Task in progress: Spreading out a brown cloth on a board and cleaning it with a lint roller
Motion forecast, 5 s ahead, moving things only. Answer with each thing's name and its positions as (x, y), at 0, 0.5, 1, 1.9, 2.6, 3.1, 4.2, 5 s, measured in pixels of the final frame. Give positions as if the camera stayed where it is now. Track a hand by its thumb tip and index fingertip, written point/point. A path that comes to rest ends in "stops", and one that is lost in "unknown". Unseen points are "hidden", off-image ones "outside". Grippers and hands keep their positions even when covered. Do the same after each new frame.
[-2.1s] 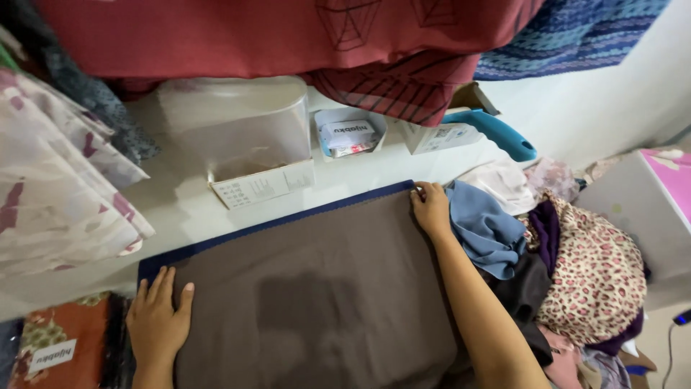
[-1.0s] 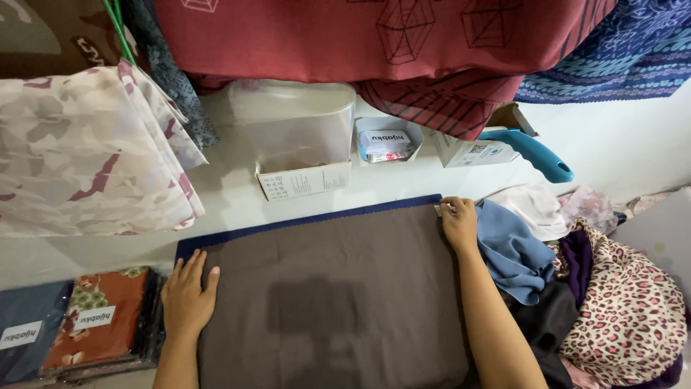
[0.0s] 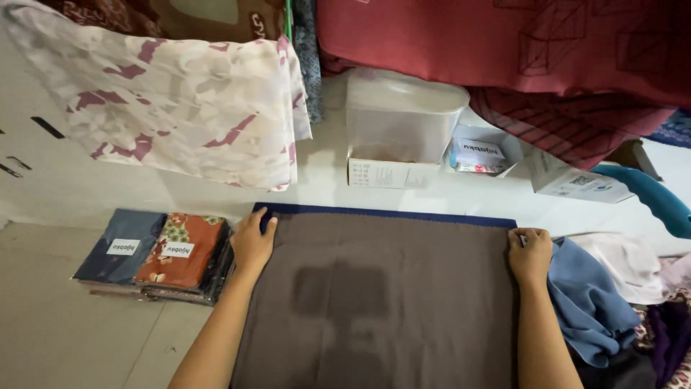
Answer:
brown cloth: (380, 311) (381, 314) (392, 329) (379, 306) (377, 302) (381, 306) (381, 306) (380, 312)
left hand: (274, 218)/(266, 210) (252, 221)/(244, 219) (216, 246)/(215, 237) (272, 205)/(266, 208) (279, 204)/(263, 198) (331, 240)/(323, 215) (251, 344)/(248, 322) (254, 388)/outside
right hand: (514, 232)/(517, 232) (548, 238)/(546, 238) (614, 257)/(617, 256) (525, 229)/(528, 226) (524, 217)/(542, 215) (448, 246)/(454, 222) outside outside

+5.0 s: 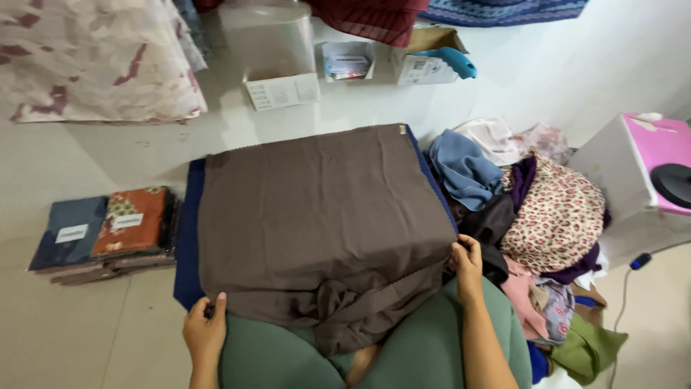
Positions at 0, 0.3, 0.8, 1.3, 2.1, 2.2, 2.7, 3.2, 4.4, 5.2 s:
blue-handled lint roller: (448, 57) (448, 57) (448, 57) (448, 57) (448, 57) (448, 57) (448, 57) (448, 57) (284, 229) (324, 263)
left hand: (222, 295)/(219, 306) (218, 297)/(220, 313) (200, 293)/(211, 285) (202, 296)/(195, 295) (195, 297)/(199, 294) (201, 302)/(208, 296) (221, 269)/(217, 258) (247, 251)/(231, 228) (207, 233)/(198, 222) (213, 237)/(201, 224)
right hand: (455, 245)/(460, 237) (444, 245)/(452, 243) (463, 244)/(463, 249) (456, 245)/(454, 248) (464, 239)/(463, 240) (461, 243)/(461, 245) (407, 235)/(411, 219) (418, 222)/(427, 196) (298, 255)/(289, 229) (339, 288)/(331, 267)

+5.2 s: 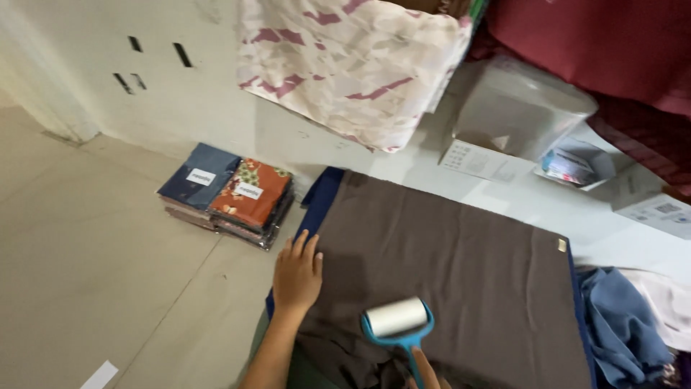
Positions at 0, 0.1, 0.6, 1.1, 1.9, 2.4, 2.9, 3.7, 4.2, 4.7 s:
blue-handled lint roller: (406, 336) (422, 331) (405, 214) (467, 328) (486, 264) (495, 231) outside (563, 373) (571, 278) (602, 272)
left hand: (320, 255)/(315, 236) (318, 254)/(315, 235) (321, 254)/(316, 236) (348, 249)/(335, 226) (372, 264)/(362, 233) (370, 266)/(362, 235) (372, 266)/(364, 236) (369, 267)/(361, 235) (366, 266)/(358, 234) (363, 262)/(353, 233)
right hand: (410, 373)/(413, 346) (424, 372)/(432, 338) (398, 238)/(407, 217) (463, 366)/(477, 333) unknown

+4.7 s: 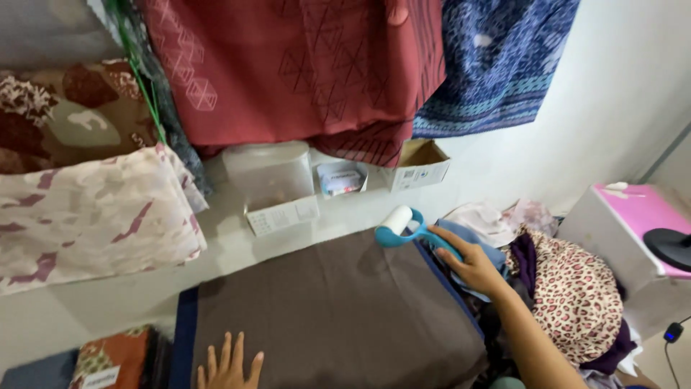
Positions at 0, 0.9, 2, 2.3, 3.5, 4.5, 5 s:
brown cloth: (337, 324) (337, 324) (343, 361) (344, 365) (343, 366) (348, 382) outside
blue-handled lint roller: (416, 232) (439, 165) stops
left hand: (262, 353)/(241, 333) (260, 353)/(238, 332) outside outside outside outside outside
right hand: (440, 247)/(432, 225) (493, 180)/(473, 178) (472, 371)/(488, 376) (486, 361)/(482, 360) (477, 307)/(471, 305) (488, 334)/(487, 335) (503, 343)/(510, 328)

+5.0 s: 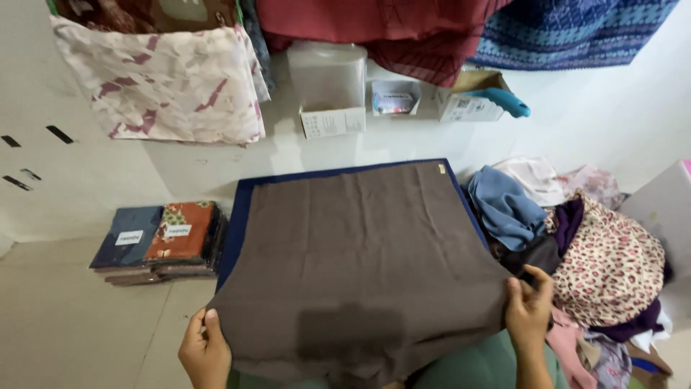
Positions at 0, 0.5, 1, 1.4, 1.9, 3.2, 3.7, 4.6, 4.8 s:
brown cloth: (356, 276) (360, 233) (355, 249) (352, 230) (354, 216) (365, 223) (364, 228) (361, 229) (361, 233)
left hand: (211, 310)/(212, 311) (206, 229)/(205, 227) (207, 281)/(211, 285) (215, 197)/(212, 195) (258, 178)/(257, 181) (345, 266)/(345, 273) (342, 252)/(342, 253) (357, 282)/(349, 286) (330, 259)/(329, 263)
right hand: (514, 279)/(526, 268) (521, 189)/(528, 184) (506, 248)/(510, 237) (489, 165)/(492, 158) (442, 159)/(444, 158) (400, 283)/(404, 292) (413, 274)/(411, 280) (368, 307)/(379, 274) (403, 279)/(401, 269)

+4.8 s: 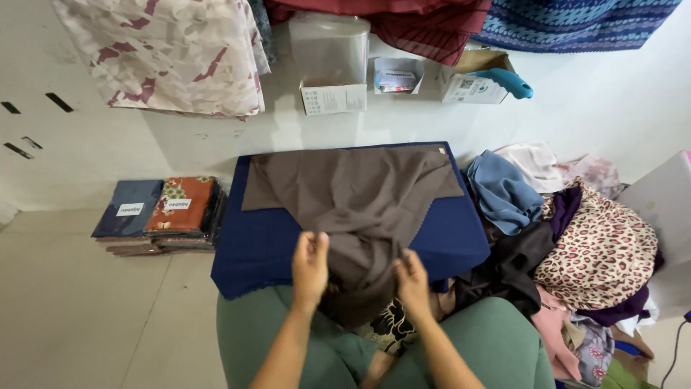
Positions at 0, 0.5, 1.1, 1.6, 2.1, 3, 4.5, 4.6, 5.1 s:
brown cloth: (356, 214) (358, 216) (357, 226) (347, 235) (335, 237) (360, 236) (356, 218) stops
left hand: (325, 237)/(324, 242) (403, 264)/(400, 245) (316, 245)/(312, 256) (243, 234)/(240, 234) (224, 238)/(213, 235) (235, 247)/(225, 240) (244, 180)/(240, 174) (247, 174)/(242, 169) (257, 160)/(248, 168)
right hand: (395, 261)/(394, 251) (395, 269)/(398, 254) (412, 263)/(407, 253) (428, 266)/(415, 255) (395, 275)/(383, 273) (511, 269)/(512, 281) (452, 166)/(453, 165) (444, 164)/(450, 163) (451, 155)/(455, 154)

